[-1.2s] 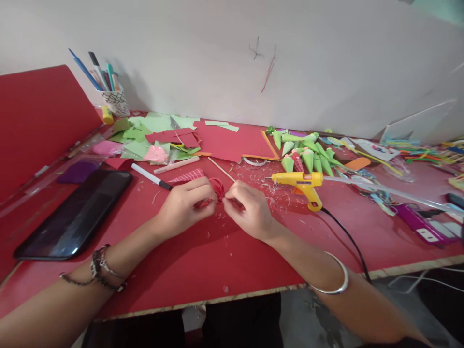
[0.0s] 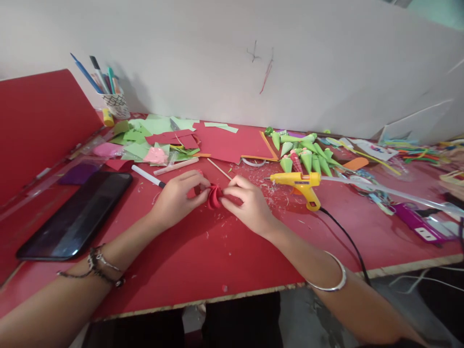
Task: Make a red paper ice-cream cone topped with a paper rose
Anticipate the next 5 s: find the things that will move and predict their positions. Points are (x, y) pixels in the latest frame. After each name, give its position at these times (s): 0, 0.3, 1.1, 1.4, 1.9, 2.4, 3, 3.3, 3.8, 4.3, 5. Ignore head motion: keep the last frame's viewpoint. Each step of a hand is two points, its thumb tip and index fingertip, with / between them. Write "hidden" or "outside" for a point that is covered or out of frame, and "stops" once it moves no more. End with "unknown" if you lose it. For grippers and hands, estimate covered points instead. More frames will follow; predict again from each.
red paper rose: (215, 197) (217, 196) (215, 198) (218, 193) (220, 188) (222, 190) (222, 190) (220, 185) (219, 191) (219, 192) (220, 196)
left hand: (206, 189)/(209, 192) (210, 192)/(213, 194) (207, 187)/(206, 200) (204, 185)/(214, 181) (211, 197)/(212, 184) (209, 191)/(215, 188) (207, 191)/(211, 189) (207, 189)/(209, 189) (209, 192)/(212, 193) (208, 196)/(212, 198) (214, 202)/(213, 200)
right hand: (221, 198)/(220, 199) (223, 196)/(222, 202) (222, 194)/(228, 207) (227, 185)/(230, 197) (231, 183)/(234, 193) (230, 183)/(232, 193) (230, 185)/(230, 189) (232, 180)/(231, 192) (234, 190)/(226, 191) (232, 190)/(223, 190) (228, 193)/(222, 195)

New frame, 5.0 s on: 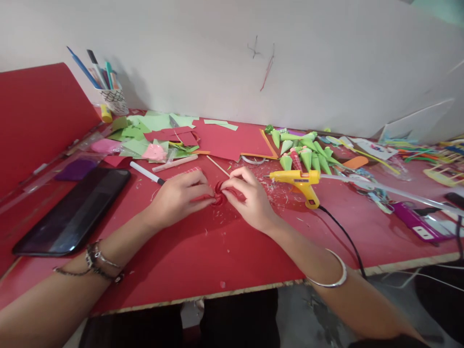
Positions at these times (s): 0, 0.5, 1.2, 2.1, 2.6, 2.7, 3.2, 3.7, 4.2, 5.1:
red paper rose: (219, 193) (220, 194) (219, 195) (217, 196) (217, 195) (217, 195) (217, 194) (219, 189) (219, 187) (212, 201)
left hand: (213, 199)/(211, 197) (214, 200)/(211, 198) (214, 198)/(211, 197) (212, 198)/(211, 198) (211, 196)/(211, 197) (211, 196)/(211, 197) (211, 196)/(210, 196) (202, 175)/(208, 167) (211, 189)/(217, 171) (203, 193)/(216, 177)
right hand: (227, 190)/(221, 192) (226, 192)/(220, 193) (226, 191)/(219, 193) (226, 193)/(220, 196) (226, 194)/(219, 196) (226, 194)/(219, 197) (226, 195)/(219, 197) (233, 187)/(228, 187) (231, 194)/(224, 193) (217, 207)/(218, 199)

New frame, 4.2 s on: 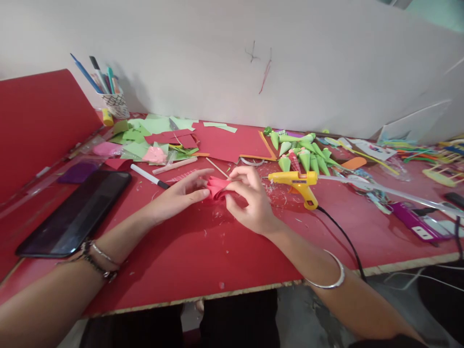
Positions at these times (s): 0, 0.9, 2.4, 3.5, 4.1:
red paper rose: (218, 189) (212, 203) (210, 202) (208, 196) (210, 195)
left hand: (210, 191)/(216, 173) (203, 194)/(215, 179) (202, 191)/(208, 181) (212, 206)/(216, 187) (213, 202)/(212, 188)
right hand: (230, 196)/(222, 194) (217, 208)/(217, 200) (221, 203)/(217, 204) (222, 201)/(218, 201) (226, 195)/(220, 183)

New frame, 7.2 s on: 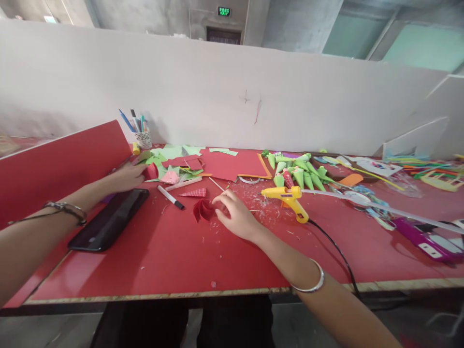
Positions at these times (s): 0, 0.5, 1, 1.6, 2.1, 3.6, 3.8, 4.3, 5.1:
plain red paper piece: hidden (182, 177) (118, 139) (165, 226) (174, 270) (184, 244) (205, 244) (199, 204) (196, 204)
yellow hot glue gun: (287, 196) (287, 196) (287, 196) (287, 196) (287, 196) (287, 196) (286, 197) (277, 174) (251, 160)
right hand: (219, 210)/(213, 205) (219, 209)/(213, 196) (218, 210)/(212, 202) (186, 244)/(183, 223) (205, 253)/(196, 260) (299, 221)/(309, 215) (293, 211)/(292, 203) (280, 186)/(280, 185) (257, 172)/(256, 168)

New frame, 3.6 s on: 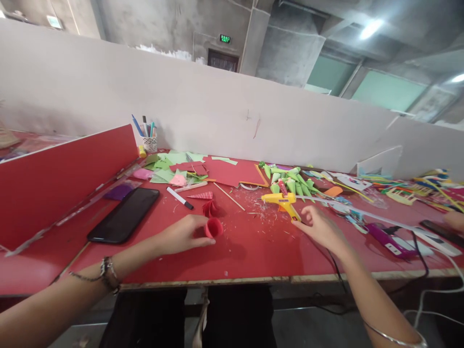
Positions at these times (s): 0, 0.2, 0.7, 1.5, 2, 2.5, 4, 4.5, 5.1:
red paper cone with grid pattern: (203, 195) (203, 195) (203, 195) (203, 195) (203, 195) (203, 195) (207, 193) (199, 183) (199, 188)
plain red paper piece: (213, 228) (227, 231) (217, 201) (214, 203) (213, 197) (197, 181) (148, 180) stops
yellow hot glue gun: (283, 201) (284, 201) (277, 181) (256, 168) (258, 170) (259, 178) (253, 181) stops
left hand: (216, 241)/(215, 237) (227, 242)/(224, 238) (223, 211)/(220, 209) (215, 214)/(208, 212) (209, 206)/(207, 205) (193, 188)/(192, 185) (207, 198)/(208, 189) (196, 186)/(199, 189) (201, 193)/(198, 192)
right hand: (294, 222)/(302, 218) (288, 214)/(288, 208) (279, 192)/(278, 191) (260, 179)/(258, 176) (261, 180)/(260, 181) (248, 188)/(259, 189) (245, 190)/(255, 193) (247, 189)/(254, 191) (243, 191)/(253, 196)

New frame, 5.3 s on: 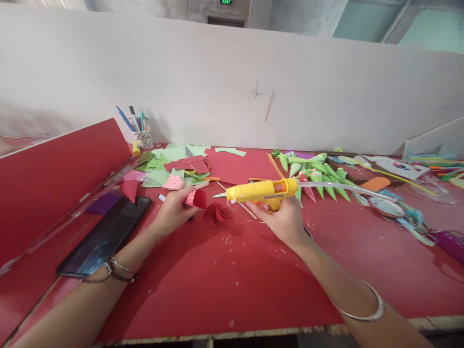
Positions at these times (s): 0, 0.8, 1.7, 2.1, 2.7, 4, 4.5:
red paper cone with grid pattern: (195, 199) (199, 199) (207, 209) (208, 210) (207, 206) stops
yellow hot glue gun: (265, 191) (285, 183) (259, 199) (259, 198) (256, 197) (249, 200) (249, 200)
left hand: (197, 205)/(200, 203) (209, 203)/(206, 199) (217, 216)/(214, 213) (217, 218)/(214, 214) (214, 212)/(215, 204) (202, 206)/(197, 210) (203, 209)/(199, 210)
right hand: (250, 202)/(263, 212) (265, 194)/(274, 203) (251, 204)/(257, 203) (252, 203)/(257, 200) (254, 202)/(257, 196) (248, 209)/(250, 204) (246, 210)/(254, 217)

